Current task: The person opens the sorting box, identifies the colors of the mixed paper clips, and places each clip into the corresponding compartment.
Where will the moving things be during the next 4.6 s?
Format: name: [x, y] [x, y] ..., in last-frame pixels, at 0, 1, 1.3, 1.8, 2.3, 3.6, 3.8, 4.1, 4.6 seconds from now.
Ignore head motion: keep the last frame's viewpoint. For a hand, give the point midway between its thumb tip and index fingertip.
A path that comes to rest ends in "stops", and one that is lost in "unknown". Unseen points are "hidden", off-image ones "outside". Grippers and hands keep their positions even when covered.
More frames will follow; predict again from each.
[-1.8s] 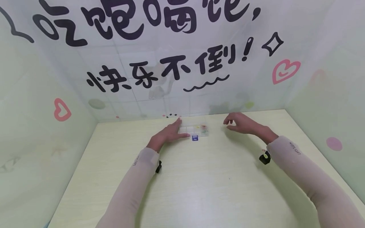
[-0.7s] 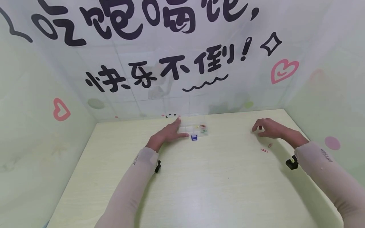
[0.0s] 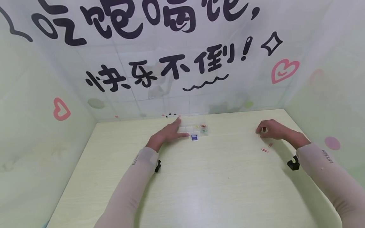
yellow paper clip: [258, 136] [258, 136] [257, 135] [248, 129] [233, 127] [200, 124] [198, 125] stops
right hand: [253, 135] [254, 137] [253, 134] [243, 129] [228, 126] [196, 124] [194, 125] [193, 126] [195, 125]

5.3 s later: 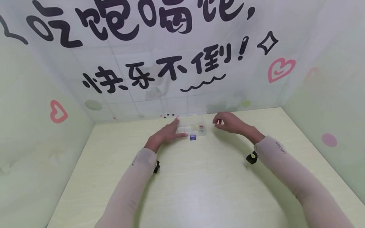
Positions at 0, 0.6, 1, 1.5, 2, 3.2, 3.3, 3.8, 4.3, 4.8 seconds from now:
pink paper clip: [263, 149] [263, 149] [263, 149] [263, 149] [263, 149] [257, 148] [256, 148] [255, 148] [250, 145] [241, 137]
right hand: [209, 125] [228, 130] [237, 135] [248, 140] [254, 145] [251, 150] [252, 150] [251, 149] [246, 144] [237, 137]

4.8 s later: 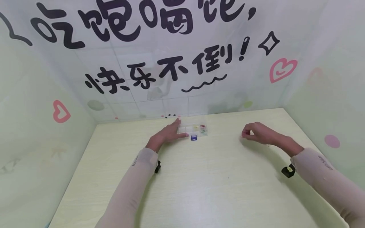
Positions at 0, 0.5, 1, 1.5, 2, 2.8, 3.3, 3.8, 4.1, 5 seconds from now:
pink paper clip: [242, 137] [228, 130] [215, 129] [201, 128] [196, 129] [196, 133] stops
right hand: [238, 137] [224, 131] [211, 129] [197, 128] [193, 128] [196, 128] [209, 128] [228, 130] [239, 134] [260, 143]

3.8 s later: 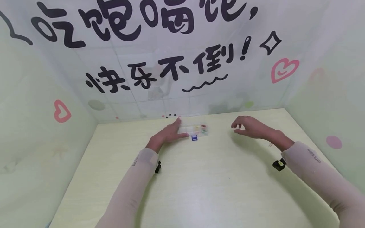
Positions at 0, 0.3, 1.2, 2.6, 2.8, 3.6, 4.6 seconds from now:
pink paper clip: [271, 144] [271, 144] [271, 144] [268, 145] [266, 144] [250, 136] [224, 129]
right hand: [228, 130] [240, 134] [261, 144] [264, 147] [262, 146] [246, 137] [220, 129]

